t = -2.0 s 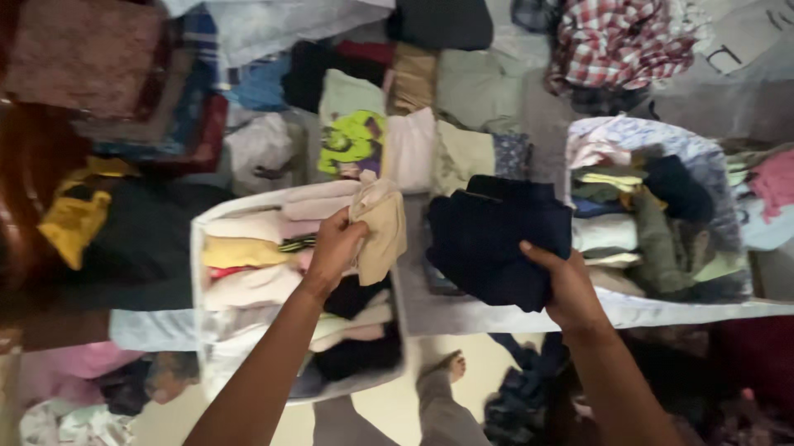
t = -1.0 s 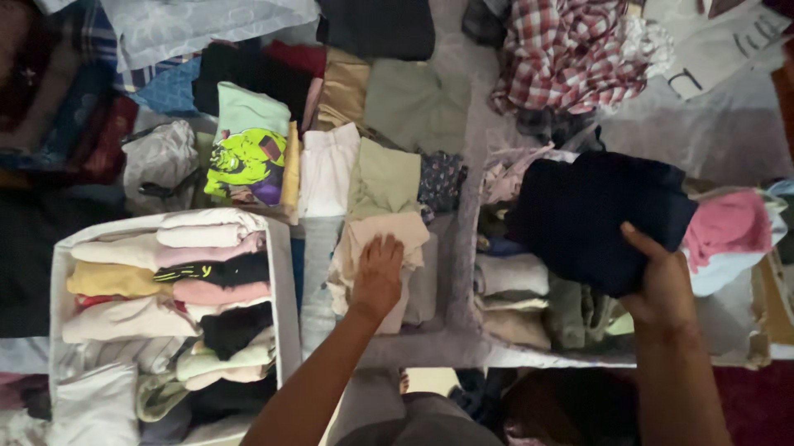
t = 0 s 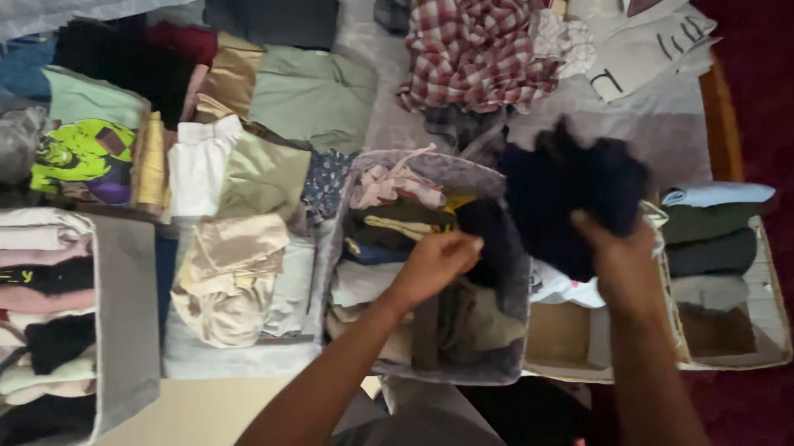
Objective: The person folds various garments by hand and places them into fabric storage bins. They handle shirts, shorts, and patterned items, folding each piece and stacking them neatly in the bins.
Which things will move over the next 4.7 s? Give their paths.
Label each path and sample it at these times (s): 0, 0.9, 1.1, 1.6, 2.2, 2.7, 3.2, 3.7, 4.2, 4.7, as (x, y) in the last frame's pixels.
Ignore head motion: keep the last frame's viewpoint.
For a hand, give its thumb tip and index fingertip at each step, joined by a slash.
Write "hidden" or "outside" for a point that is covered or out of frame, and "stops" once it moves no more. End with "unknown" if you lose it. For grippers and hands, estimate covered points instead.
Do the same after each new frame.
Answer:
folded navy garment: (574, 198) (451, 213) (411, 196) (397, 224) (387, 236) (392, 245) (397, 259) (405, 270) (400, 258) (400, 258)
yellow and navy garment: (459, 202) (459, 202) (459, 202) (459, 202) (459, 202) (454, 238) (507, 233) (608, 181) (547, 177) (380, 266)
folded black garment: (489, 242) (489, 242) (489, 242) (497, 243) (489, 224) stops
left hand: (480, 243)/(482, 253) (434, 232)/(430, 201) (388, 198)/(393, 187) (374, 225)/(382, 223) (366, 236)/(370, 230) (372, 244)/(377, 240) (381, 256)/(378, 246) (406, 254)/(414, 215) (388, 335)/(416, 308) (397, 319)/(414, 306)
right hand: (579, 223)/(590, 202) (466, 207)/(493, 146) (497, 186)/(503, 169) (492, 231)/(506, 206) (476, 260)/(471, 254) (452, 264)/(461, 239) (546, 241)/(540, 230) (657, 204)/(653, 186) (585, 188)/(574, 178) (433, 275)/(426, 256)

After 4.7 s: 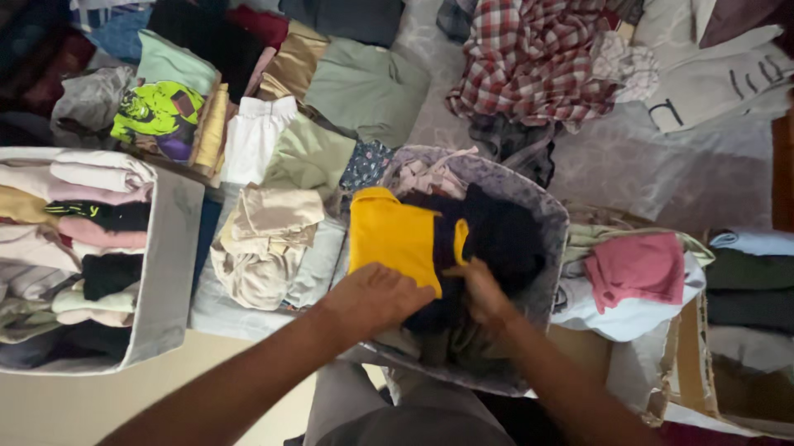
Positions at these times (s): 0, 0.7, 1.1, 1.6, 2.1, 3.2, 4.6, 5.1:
folded navy garment: (428, 310) (411, 244) (411, 235) (430, 225) (576, 237) (461, 252) (569, 311) (499, 255)
yellow and navy garment: (403, 243) (424, 217) (387, 191) (406, 174) (607, 155) (494, 172) (600, 233) (538, 205)
folded black garment: (502, 238) (502, 238) (502, 238) (502, 238) (502, 238) hidden (496, 230) (476, 215)
left hand: (405, 306)/(424, 296) (438, 224)/(447, 198) (384, 229)/(370, 232) (372, 211)/(409, 211) (549, 185)/(549, 166) (473, 197)/(496, 213) (473, 238)/(475, 223) (467, 228)/(470, 214)
right hand: (447, 272)/(442, 253) (422, 291)/(436, 254) (399, 244)/(410, 214) (440, 207)/(452, 192) (636, 212)/(600, 199) (526, 226)/(495, 216) (578, 298)/(567, 287) (526, 243)/(517, 239)

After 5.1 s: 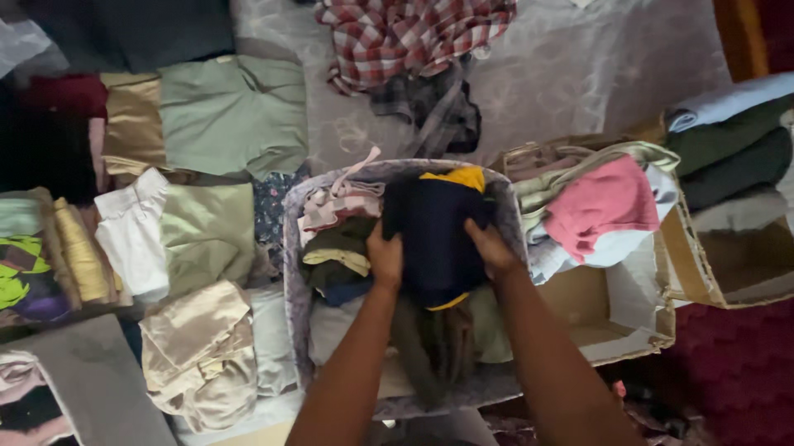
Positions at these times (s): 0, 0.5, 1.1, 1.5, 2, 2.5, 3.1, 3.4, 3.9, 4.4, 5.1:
small pale yellow-beige garment: (196, 320) (196, 320) (196, 320) (196, 320) (196, 320) (187, 343) (227, 270) (391, 203) (472, 153) (343, 203) (374, 205)
folded navy garment: (444, 239) (444, 227) (455, 232) (443, 213) (449, 230) stops
yellow and navy garment: (454, 180) (450, 282) (456, 289) hidden hidden hidden hidden hidden (427, 294) stops
folded black garment: (397, 217) (399, 210) (415, 212) (404, 241) stops
pink checked garment with straps: (339, 206) (339, 206) (339, 206) (339, 206) (339, 206) (339, 206) (339, 206) (339, 206) (375, 206) (380, 223) (385, 246)
left hand: (398, 229)/(396, 211) (405, 232)/(389, 210) (425, 243)/(397, 208) (378, 248)/(369, 220) (180, 347)/(140, 322) (157, 352)/(170, 340) (200, 349)/(143, 324) (253, 292)/(236, 268) (381, 232)/(350, 176) (376, 241)/(368, 210) (385, 273)/(382, 252)
right hand: (465, 218)/(458, 210) (465, 211)/(474, 207) (464, 199)/(450, 213) (398, 249)/(415, 202) (216, 366)/(201, 341) (226, 351)/(188, 334) (235, 276)/(234, 254) (396, 218)/(395, 194) (471, 168)/(471, 144) (367, 231)/(325, 212) (386, 203)/(386, 193)

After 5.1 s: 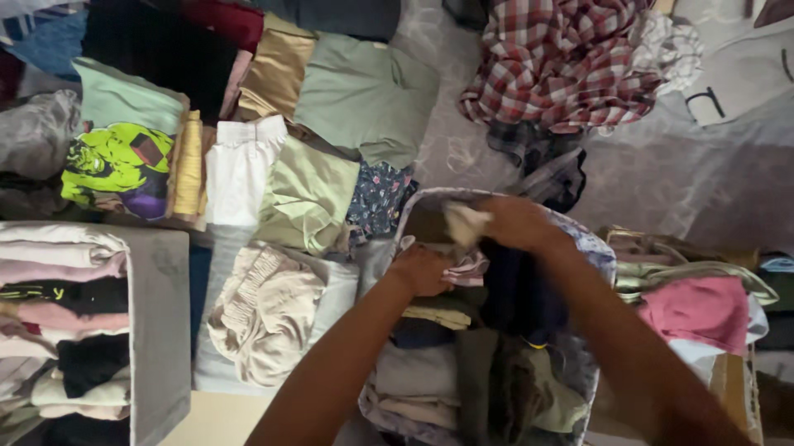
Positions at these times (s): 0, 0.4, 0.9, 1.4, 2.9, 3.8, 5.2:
small pale yellow-beige garment: (465, 223) (556, 261) (567, 276) (577, 289) stops
cream elastic-waist shorts: (266, 312) (266, 312) (266, 312) (262, 321) (452, 278) (470, 210) (442, 240)
folded light grey garment: (335, 304) (335, 304) (335, 304) (335, 304) (335, 304) (335, 304) (285, 299)
pink checked garment with straps: (459, 265) (453, 255) (451, 257) (438, 279) stops
left hand: (448, 289)/(450, 268) (445, 287)/(450, 262) (450, 282)/(454, 235) (262, 263)/(254, 235) (397, 286)/(415, 257) (462, 266)/(463, 250) (362, 322)/(336, 283)
right hand: (482, 228)/(482, 217) (560, 293)/(573, 258) (525, 264)/(542, 237) (273, 330)/(276, 322) (524, 269)/(499, 250) (471, 265)/(453, 230) (445, 200)/(448, 202)

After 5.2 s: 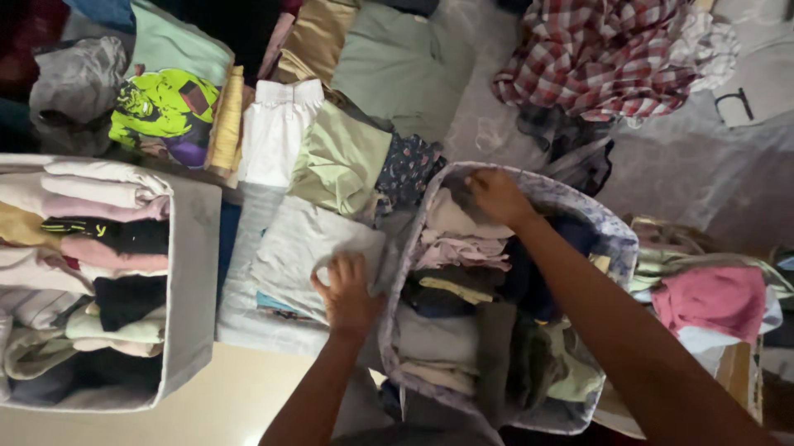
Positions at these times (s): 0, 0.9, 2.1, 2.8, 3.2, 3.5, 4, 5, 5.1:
cream elastic-waist shorts: (462, 219) (511, 224) stops
folded light grey garment: (316, 258) (386, 220) (506, 196) (453, 224) (466, 213) (464, 196) (467, 211) (481, 227) (481, 227)
pink checked garment with straps: (463, 253) (463, 253) hidden hidden (477, 279) (471, 266) stops
left hand: (378, 293)/(356, 253) (471, 295)/(439, 225) (495, 229)/(494, 194) (481, 275)/(478, 238) (472, 267)/(470, 234) (470, 261)/(462, 230) (466, 270)/(467, 235) (359, 274)/(345, 252) (359, 269)/(338, 245)
right hand: (468, 181)/(470, 184) (428, 201)/(382, 193) (482, 201)/(502, 157) (422, 202)/(427, 178) (471, 213)/(448, 190) (475, 210)/(460, 174) (448, 204)/(445, 177) (376, 244)/(376, 239) (363, 254)/(365, 255)

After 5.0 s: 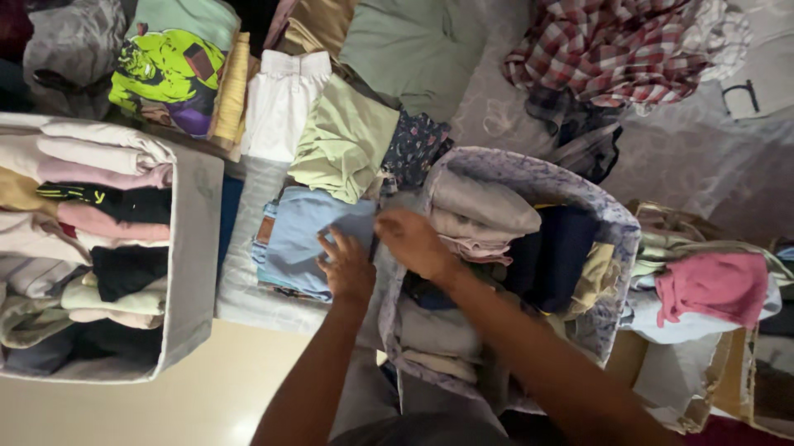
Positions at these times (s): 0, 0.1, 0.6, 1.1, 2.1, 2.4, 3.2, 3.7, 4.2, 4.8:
folded light blue garment: (313, 242) (311, 243) (308, 260) (530, 133) (466, 203) (470, 202) (494, 197) stops
clothes stack topped by Hulk shirt: (176, 68) (176, 68) (176, 68) (176, 68) (176, 68) (176, 68) (176, 68) (162, 48) (124, 45) (108, 38)
left hand: (362, 261)/(348, 239) (361, 256)/(342, 231) (351, 296)/(342, 276) (502, 213)/(504, 191) (482, 252)/(482, 228) (489, 245)/(490, 228) (175, 168)/(172, 150) (186, 72)/(136, 14) (136, 73)/(99, 29) (120, 55)/outside
right hand: (381, 230)/(381, 225) (368, 240)/(369, 241) (333, 245)/(322, 245) (528, 196)/(543, 130) (455, 184)/(471, 175) (457, 187)/(469, 190) (292, 154)/(302, 155) (233, 110)/(227, 97) (172, 94)/(158, 67) (180, 84)/(204, 85)

